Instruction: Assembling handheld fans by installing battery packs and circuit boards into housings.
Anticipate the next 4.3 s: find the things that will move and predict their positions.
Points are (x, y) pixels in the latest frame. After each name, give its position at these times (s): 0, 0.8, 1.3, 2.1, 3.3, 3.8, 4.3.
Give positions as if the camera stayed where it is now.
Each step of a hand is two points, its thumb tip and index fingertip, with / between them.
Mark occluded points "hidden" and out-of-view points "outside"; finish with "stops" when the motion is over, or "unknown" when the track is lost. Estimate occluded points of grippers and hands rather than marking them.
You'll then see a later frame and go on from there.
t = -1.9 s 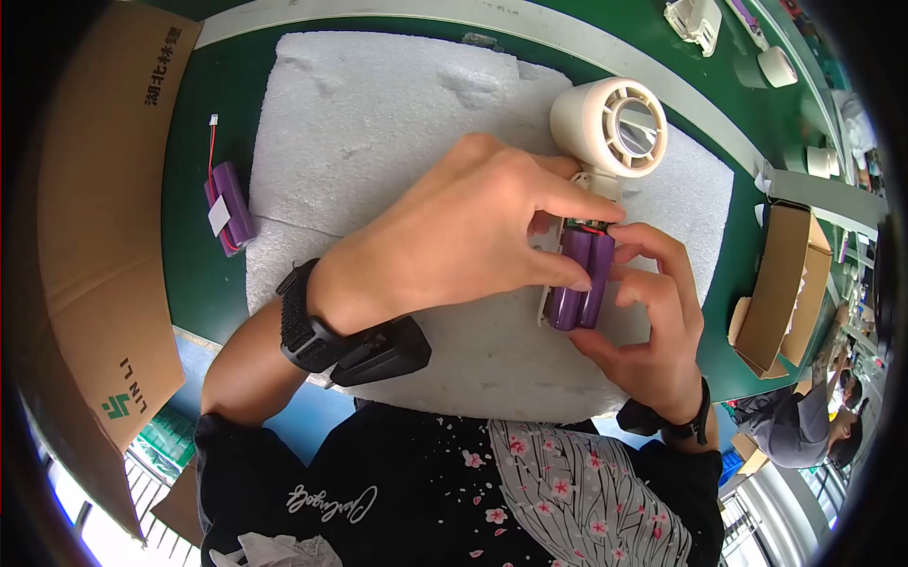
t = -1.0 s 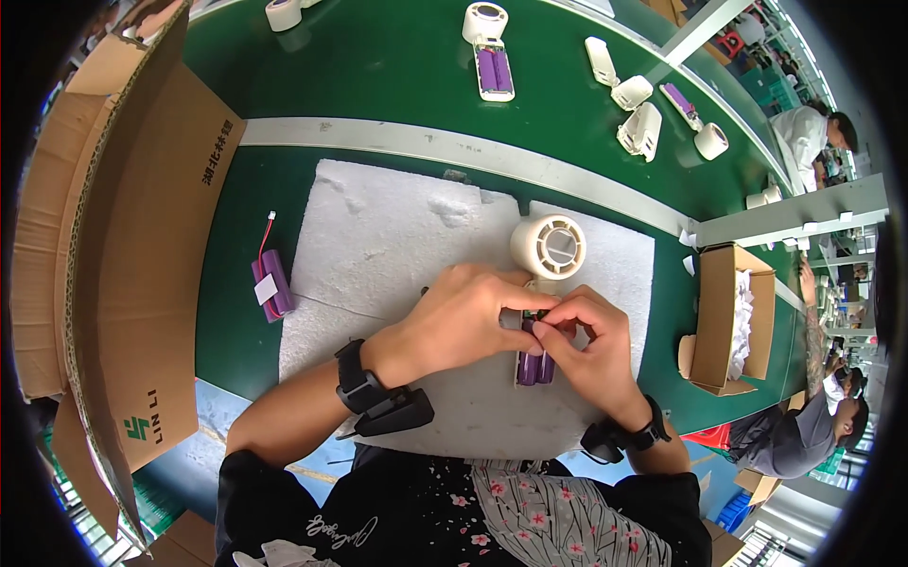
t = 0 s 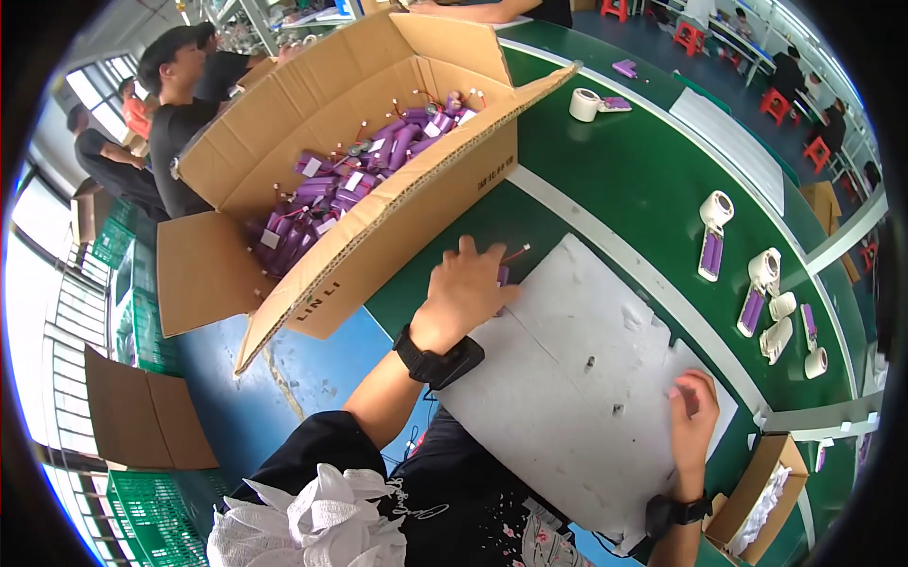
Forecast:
purple battery pack with wire: (499, 278) (687, 359) (682, 365) (675, 372) (672, 372) (670, 364) hidden
left hand: (505, 293)/(495, 256) (703, 365)/(713, 349) (689, 388)/(702, 380) (673, 400)/(691, 386) (671, 399)/(687, 387) (673, 390)/(685, 381) unknown
right hand: (676, 393)/(680, 383) (679, 381)/(683, 377) (671, 386)/(677, 380) (645, 404)/(652, 386) (645, 410)/(650, 402) (645, 412)/(655, 398) (655, 397)/(656, 391)

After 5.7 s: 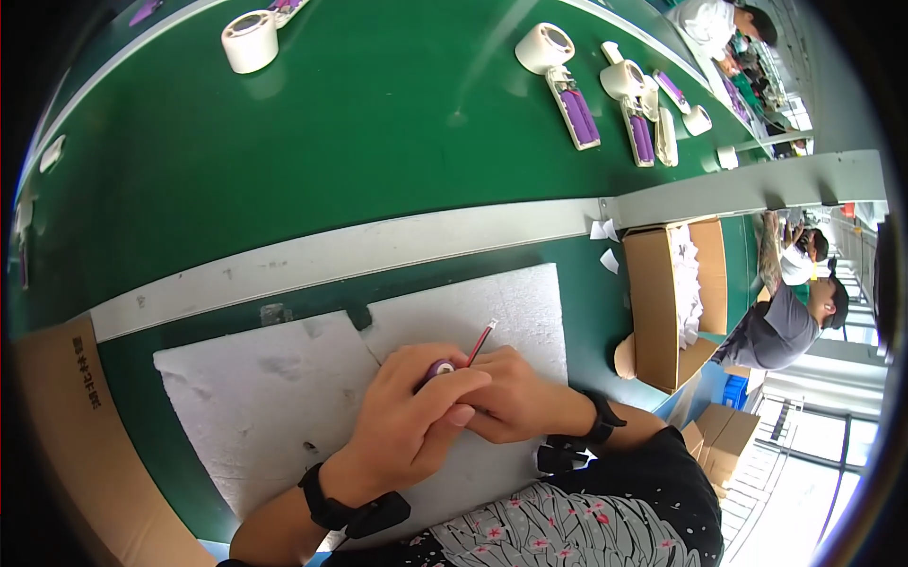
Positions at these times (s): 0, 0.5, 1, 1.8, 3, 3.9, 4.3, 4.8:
purple battery pack with wire: (438, 376) (444, 381) (444, 380) (435, 376) (415, 390) (430, 386) (434, 372) (436, 372)
left hand: (473, 407)/(484, 378) (476, 409)/(486, 380) (479, 410)/(483, 379) (471, 409)/(476, 378) (428, 398)/(435, 330) (440, 393)/(451, 340) (438, 404)/(473, 355) (430, 416)/(489, 386)
right hand: (447, 417)/(438, 394) (445, 428)/(436, 400) (448, 418)/(451, 405) (451, 420)/(438, 404) (457, 398)/(454, 390) (447, 387)/(450, 378) stops

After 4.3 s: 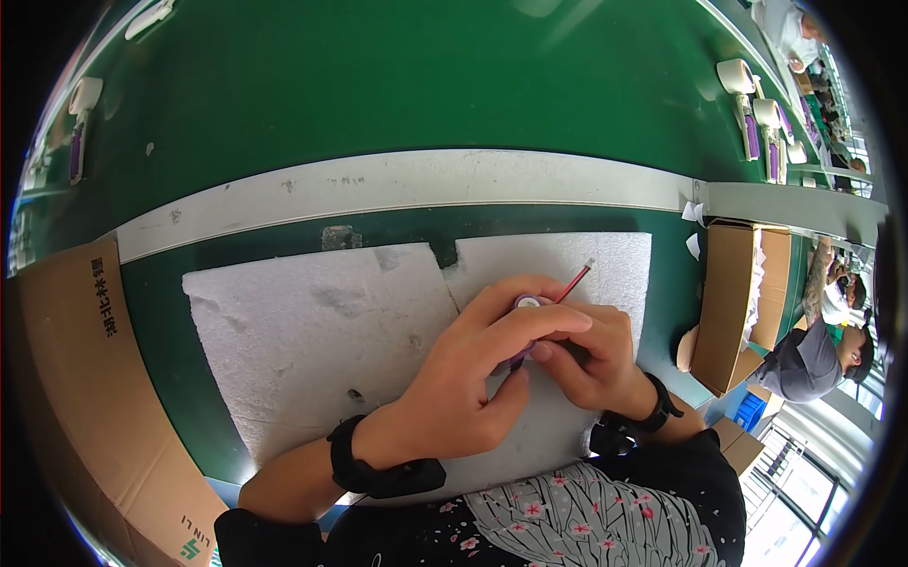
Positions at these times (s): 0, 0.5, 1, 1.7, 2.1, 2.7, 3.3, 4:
purple battery pack with wire: (524, 332) (526, 331) (526, 331) (528, 334) (519, 336) (512, 339) (519, 326) (500, 307)
white adhesive backing paper: hidden hidden hidden hidden hidden (538, 340) (626, 270) (689, 209)
left hand: (517, 367)/(575, 320) (506, 380)/(587, 358) (503, 383)/(574, 367) (504, 381)/(572, 362) (507, 378)/(568, 346) (503, 375)/(562, 328) (511, 347)/(559, 324) (506, 325)/(541, 288)
right hand: (529, 349)/(530, 335) (532, 353)/(532, 339) (533, 356)/(534, 342) (535, 354)/(534, 342) (534, 349)/(534, 338) (531, 346)/(537, 336) (534, 324)/(536, 318) (698, 221)/(699, 221)

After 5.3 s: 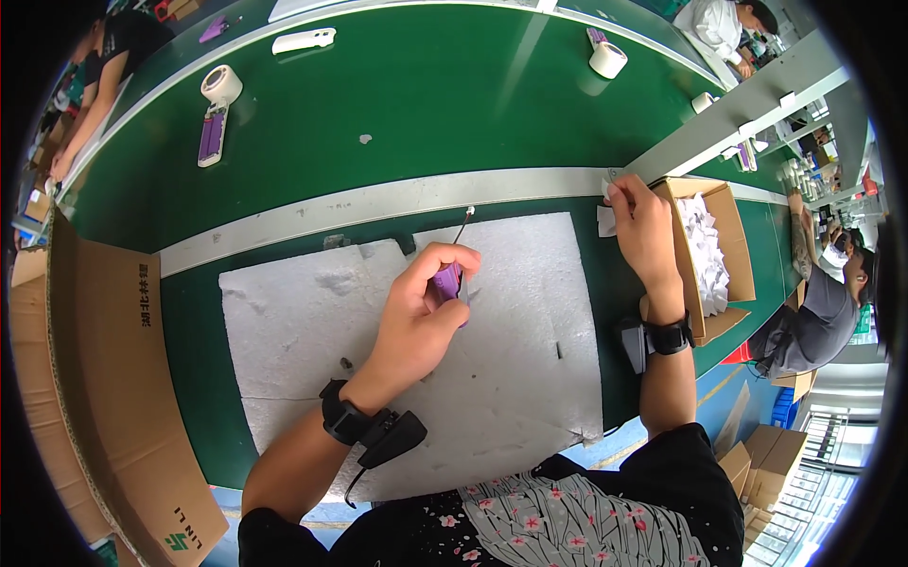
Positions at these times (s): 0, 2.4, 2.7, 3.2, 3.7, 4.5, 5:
white adhesive backing paper: (607, 190) (604, 218) (605, 217) (608, 203) (614, 206) (608, 196) (600, 208)
white paper scrap: (606, 223) (591, 222) (591, 222) (596, 220) (592, 215) (592, 215) (588, 209)
right hand: (614, 188)/(617, 190) (606, 220)/(603, 206) (607, 217)/(600, 201) (612, 209)/(606, 191) (618, 206)/(611, 186) (611, 195)/(610, 184) (599, 207)/(600, 196)

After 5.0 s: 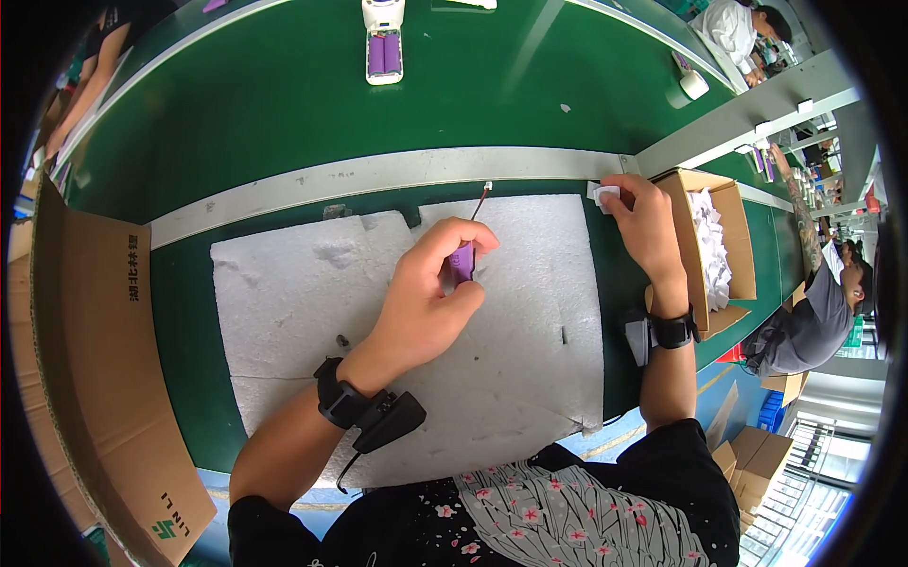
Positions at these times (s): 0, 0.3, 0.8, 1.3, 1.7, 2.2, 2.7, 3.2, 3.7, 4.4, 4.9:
purple battery pack with wire: (461, 262) (462, 262) (462, 262) (462, 262) (463, 263) (462, 262) (464, 264) (466, 264) (467, 264) (468, 271) (467, 283)
white adhesive backing paper: (607, 194) (605, 193) (603, 193) (599, 196) (595, 196) (605, 185) (607, 185) (603, 178) (603, 179) (524, 256) (517, 268)
white paper scrap: (596, 194) (596, 195) (593, 193) (588, 192) (586, 197) (601, 204) (602, 201) (604, 193) (601, 196) (549, 282) (549, 293)
right hand: (607, 193)/(608, 182) (609, 197)/(612, 179) (606, 199)/(606, 179) (606, 196)/(602, 181) (599, 198)/(595, 183) (607, 190)/(601, 173) (606, 187)/(604, 178) (610, 179)/(606, 171) (608, 180)/(606, 173) (527, 257)/(513, 245) (518, 270)/(505, 248)

